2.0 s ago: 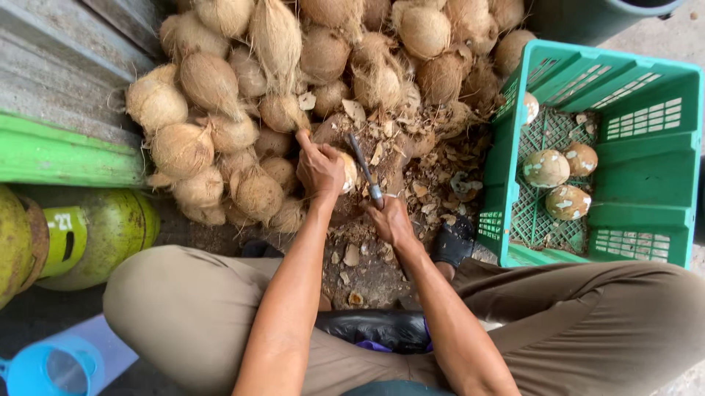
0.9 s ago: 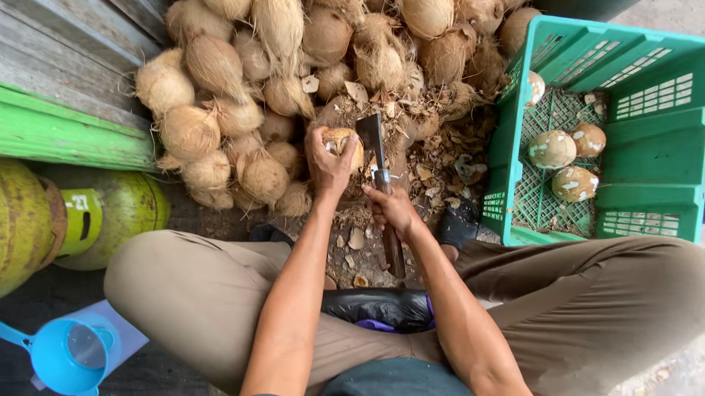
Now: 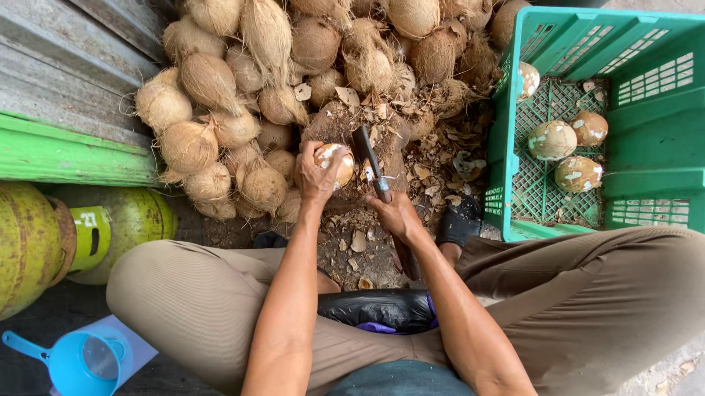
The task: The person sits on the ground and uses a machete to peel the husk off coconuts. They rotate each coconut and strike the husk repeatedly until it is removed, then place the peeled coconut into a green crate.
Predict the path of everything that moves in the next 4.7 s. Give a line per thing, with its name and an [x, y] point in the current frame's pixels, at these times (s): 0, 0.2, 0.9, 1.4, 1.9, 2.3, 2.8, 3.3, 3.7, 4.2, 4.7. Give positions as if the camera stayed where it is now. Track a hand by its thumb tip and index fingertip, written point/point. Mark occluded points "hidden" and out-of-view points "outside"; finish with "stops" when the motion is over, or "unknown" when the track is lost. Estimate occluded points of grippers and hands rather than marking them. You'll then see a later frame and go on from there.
machete with dark wooden handle: [381, 185] [382, 185] [372, 185] [372, 184] [380, 181] [377, 183] [374, 189] [373, 193] [391, 172] [376, 182] [377, 174]
left hand: [343, 148]/[322, 150] [326, 142]/[329, 154] [329, 139]/[325, 143] [324, 137]/[325, 139] [324, 140]/[325, 142] [323, 141]/[323, 142] [322, 141]/[321, 144] [318, 139]/[318, 142] [341, 137]/[314, 137] [334, 135]/[324, 139] [330, 133]/[319, 131]
right hand: [370, 200]/[378, 211] [371, 194]/[379, 207] [369, 191]/[373, 203] [363, 189]/[372, 202] [369, 196]/[382, 205] [363, 193]/[374, 206] [359, 197]/[365, 206] [357, 200]/[361, 208] [373, 185]/[382, 197] [365, 191]/[373, 203] [367, 187]/[379, 200]

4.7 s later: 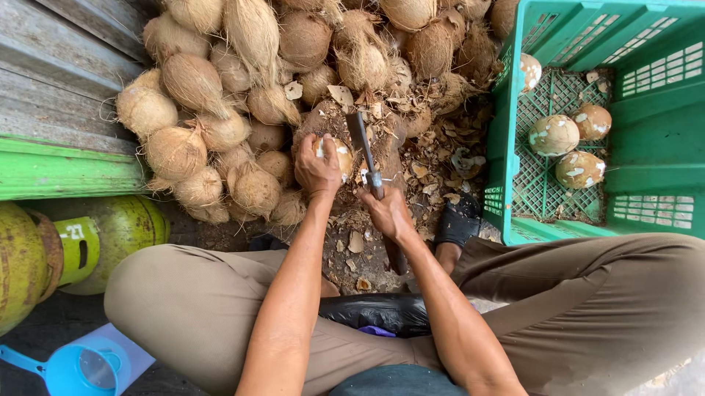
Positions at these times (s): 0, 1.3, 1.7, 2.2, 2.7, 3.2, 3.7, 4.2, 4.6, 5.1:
machete with dark wooden handle: [373, 179] [369, 189] [392, 172] [397, 173] [374, 199] [370, 196] [367, 199] [388, 197] [392, 196] [393, 202]
left hand: [325, 139]/[314, 136] [327, 135]/[304, 137] [328, 137]/[305, 138] [325, 139]/[293, 149] [317, 145]/[298, 162] [322, 146]/[297, 162] [322, 147]/[295, 160] [332, 146]/[303, 154] [333, 148]/[309, 152] [335, 149]/[312, 148]
right hand: [364, 193]/[377, 206] [357, 203]/[361, 210] [369, 186]/[373, 201] [381, 186]/[389, 196] [368, 207]/[365, 213] [359, 210]/[362, 219] [365, 215]/[365, 222] [375, 217]/[391, 217] [379, 212]/[390, 217] [378, 208]/[395, 219]

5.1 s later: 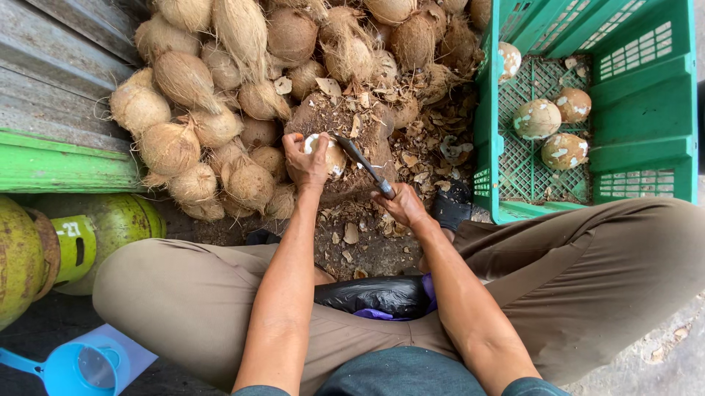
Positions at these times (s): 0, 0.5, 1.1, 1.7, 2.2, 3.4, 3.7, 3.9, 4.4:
machete with dark wooden handle: [383, 187] [398, 179] [384, 166] [370, 175] [367, 177] [378, 178] [379, 171] [385, 162] [366, 174]
left hand: [322, 136]/[299, 136] [331, 136]/[303, 127] [331, 154]/[307, 133] [316, 131]/[309, 130] [312, 133]/[309, 132] [310, 132]/[297, 123] [323, 138]/[308, 133] [338, 140]/[308, 119] [308, 133]/[308, 140]
right hand: [369, 194]/[387, 204] [385, 185]/[403, 196] [372, 175]/[381, 189] [362, 183]/[368, 197] [364, 185]/[367, 197] [368, 180]/[371, 188] [370, 182]/[375, 193] [374, 172]/[384, 185] [363, 184]/[370, 197]

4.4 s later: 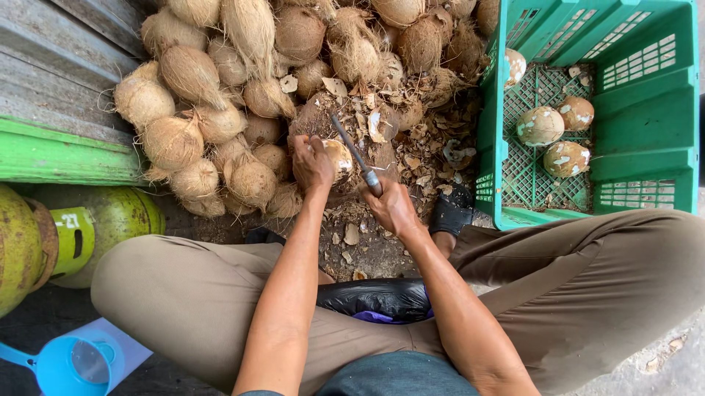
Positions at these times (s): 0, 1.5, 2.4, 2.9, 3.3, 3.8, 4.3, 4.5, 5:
left hand: [313, 137]/[313, 143] [320, 141]/[309, 141] [302, 136]/[310, 150] [301, 136]/[308, 149] [298, 140]/[303, 154] [296, 140]/[304, 157] [323, 139]/[307, 150] [342, 164]/[307, 124] [342, 155]/[322, 130]
right hand: [366, 188]/[373, 201] [361, 195]/[368, 204] [353, 195]/[359, 206] [357, 195]/[356, 198] [356, 196]/[353, 202] [352, 197]/[355, 207] [352, 192]/[359, 204] [364, 180]/[373, 193] [367, 185]/[378, 200]

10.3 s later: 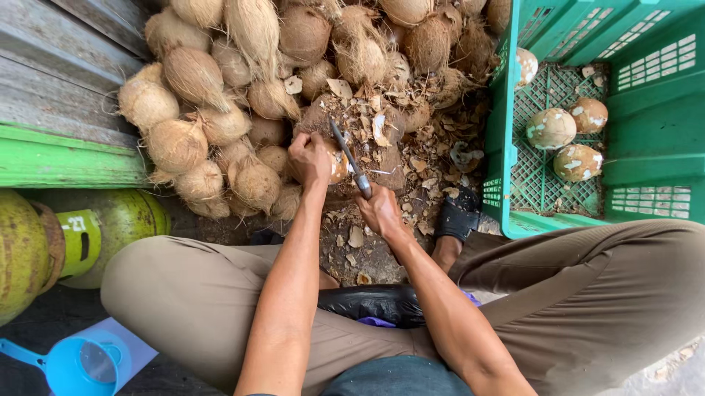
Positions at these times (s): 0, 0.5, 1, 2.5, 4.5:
machete with dark wooden handle: [362, 183] [373, 178] [375, 199] [410, 165] [348, 265]
peeled coconut with white patches: [326, 163] [323, 164] [405, 143] [514, 189] [514, 189]
left hand: [313, 134]/[317, 147] [337, 145]/[316, 152] [411, 116]/[391, 121] [147, 154]/[111, 112] unknown
right hand: [358, 195]/[359, 204] [358, 189]/[367, 200] [356, 189]/[366, 201] [392, 180]/[404, 194] [349, 276]/[361, 265]

